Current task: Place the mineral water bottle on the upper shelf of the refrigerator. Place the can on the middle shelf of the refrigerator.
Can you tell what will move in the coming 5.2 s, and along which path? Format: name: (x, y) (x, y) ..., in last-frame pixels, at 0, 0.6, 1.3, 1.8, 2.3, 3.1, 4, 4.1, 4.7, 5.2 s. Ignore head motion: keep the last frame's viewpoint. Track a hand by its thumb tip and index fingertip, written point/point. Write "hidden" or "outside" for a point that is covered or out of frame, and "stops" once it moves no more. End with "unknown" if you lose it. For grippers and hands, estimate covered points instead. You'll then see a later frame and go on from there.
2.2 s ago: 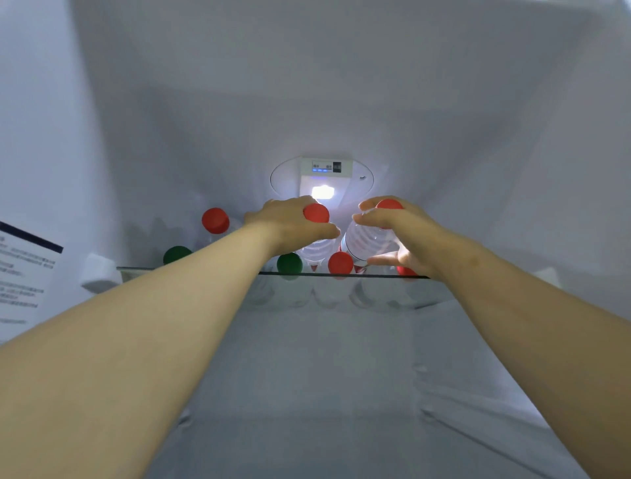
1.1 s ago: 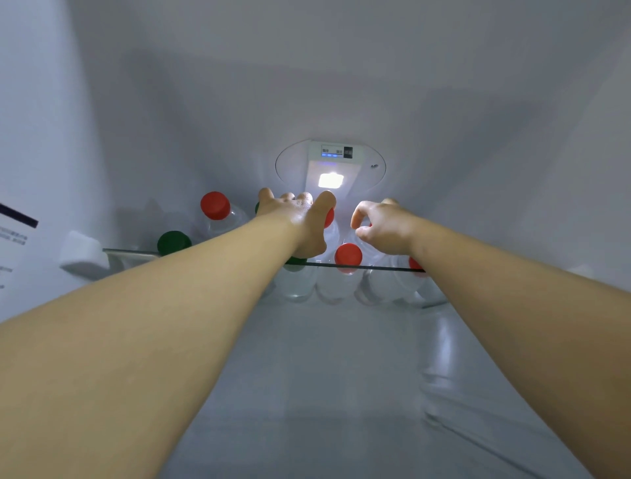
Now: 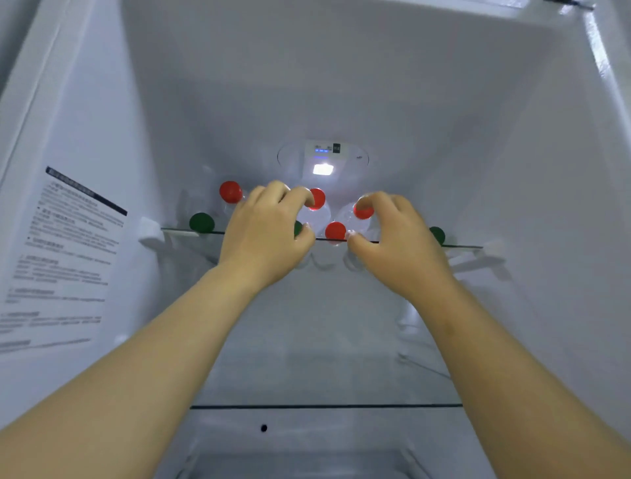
left hand: (303, 218)/(305, 199) (331, 436)/(326, 406) outside unknown
right hand: (350, 226)/(355, 199) (380, 450)/(381, 398) outside unknown

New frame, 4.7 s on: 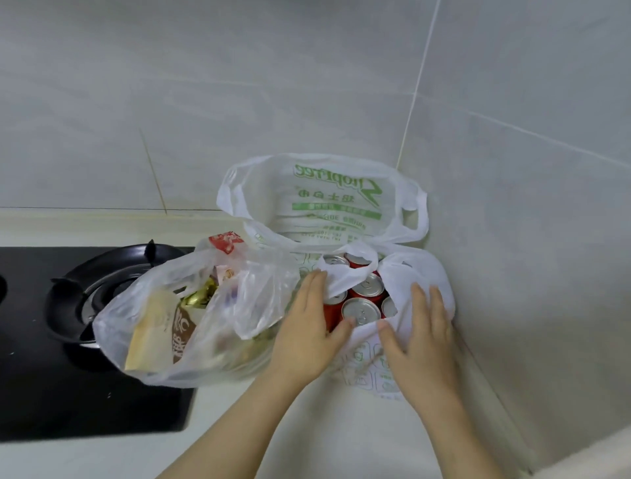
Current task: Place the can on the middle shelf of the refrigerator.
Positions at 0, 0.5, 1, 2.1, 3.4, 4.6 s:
white plastic shopping bag: (386, 321) (386, 327) (380, 346) (379, 366) (386, 372) (373, 366)
red cola can: (361, 318) (361, 318) (361, 318) (361, 318) (361, 318) (354, 343)
red cola can: (391, 310) (391, 310) (391, 310) (391, 310) (391, 310) (397, 347)
left hand: (352, 313)/(324, 266) (360, 338)/(330, 270) (352, 369)/(340, 315) (308, 285)/(311, 297) (323, 371)/(326, 358) (372, 352)/(357, 323)
right hand: (378, 320)/(411, 278) (378, 323)/(441, 302) (376, 371)/(414, 349) (397, 368)/(412, 340) (374, 415)/(367, 419) (370, 355)/(398, 312)

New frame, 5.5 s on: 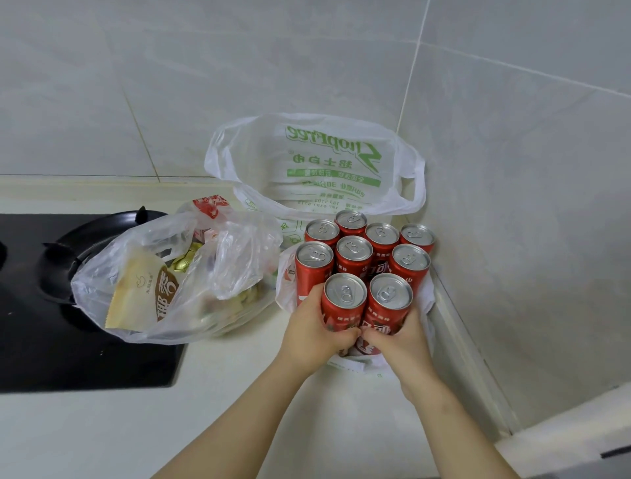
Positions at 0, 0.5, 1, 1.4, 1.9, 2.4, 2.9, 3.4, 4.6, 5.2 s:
red cola can: (342, 311) (314, 304) (72, 373) outside hidden hidden hidden hidden hidden hidden
red cola can: (385, 311) (395, 308) (199, 342) outside hidden hidden hidden hidden hidden hidden
left hand: (359, 336)/(344, 286) (336, 337)/(313, 275) (89, 417)/(43, 339) outside unknown
right hand: (355, 330)/(374, 289) (344, 330)/(373, 288) (114, 418)/(147, 348) outside unknown

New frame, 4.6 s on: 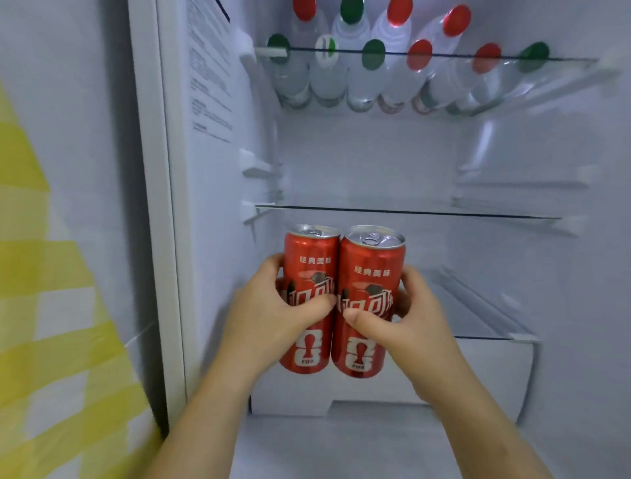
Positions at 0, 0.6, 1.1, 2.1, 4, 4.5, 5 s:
red cola can: (309, 298) (320, 134) (329, 135) (324, 149) hidden (305, 160) (307, 158)
red cola can: (367, 301) (378, 142) (374, 138) (362, 152) (332, 160) stops
left hand: (337, 297)/(310, 257) (346, 118)/(305, 88) (355, 120)/(320, 101) (342, 162)/(315, 137) unknown
right hand: (340, 311)/(366, 265) (357, 132)/(380, 113) (354, 122)/(375, 110) (349, 159)/(367, 139) (331, 167)/(335, 161) (327, 164)/(329, 159) (331, 169)/(335, 160)

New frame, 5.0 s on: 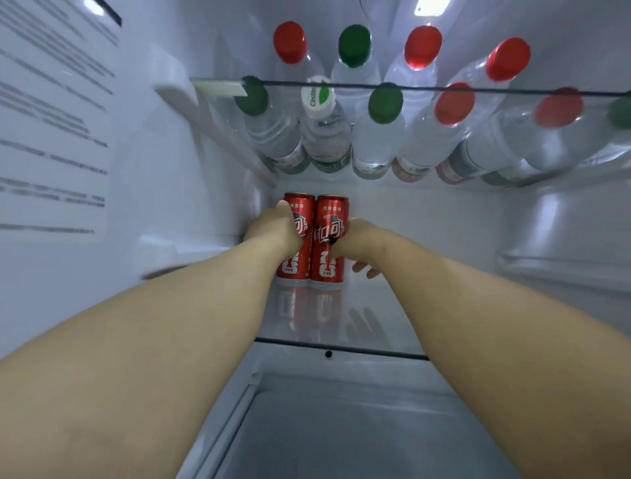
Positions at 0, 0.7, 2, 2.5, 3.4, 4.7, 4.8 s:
left hand: (294, 235)/(285, 217) (339, 279)/(326, 266) unknown
right hand: (328, 253)/(336, 239) (373, 304)/(367, 259) unknown

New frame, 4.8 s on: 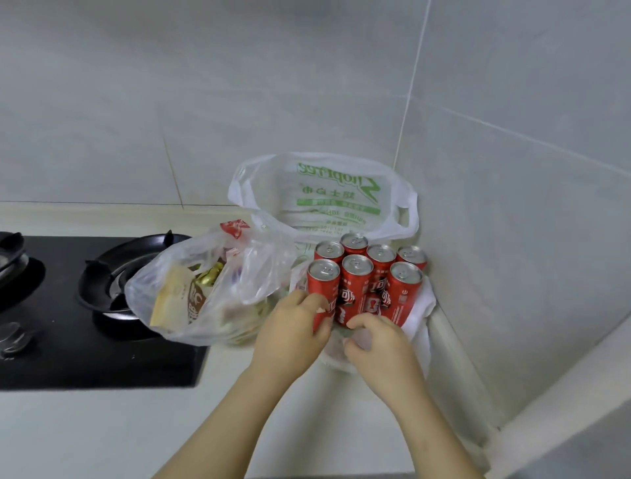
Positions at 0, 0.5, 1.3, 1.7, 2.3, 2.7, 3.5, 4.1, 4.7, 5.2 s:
red cola can: (321, 290) (322, 293) (325, 297) (321, 302) (325, 302) (324, 302) (320, 265) (172, 259) outside hidden
red cola can: (353, 288) (354, 288) (358, 296) (358, 296) (361, 310) (362, 313) (368, 269) (248, 249) outside hidden
left hand: (326, 310)/(326, 297) (335, 292)/(328, 258) (338, 289)/(325, 265) (337, 301)/(326, 274) (342, 304)/(333, 272) (343, 306)/(327, 278) (328, 292)/(311, 253) (180, 282)/(148, 244) outside unknown
right hand: (347, 335)/(344, 320) (350, 293)/(353, 260) (345, 296)/(367, 293) (347, 298)/(368, 290) (343, 300)/(367, 258) (340, 323)/(360, 292) (327, 297)/(348, 266) (196, 293)/(216, 251) outside unknown

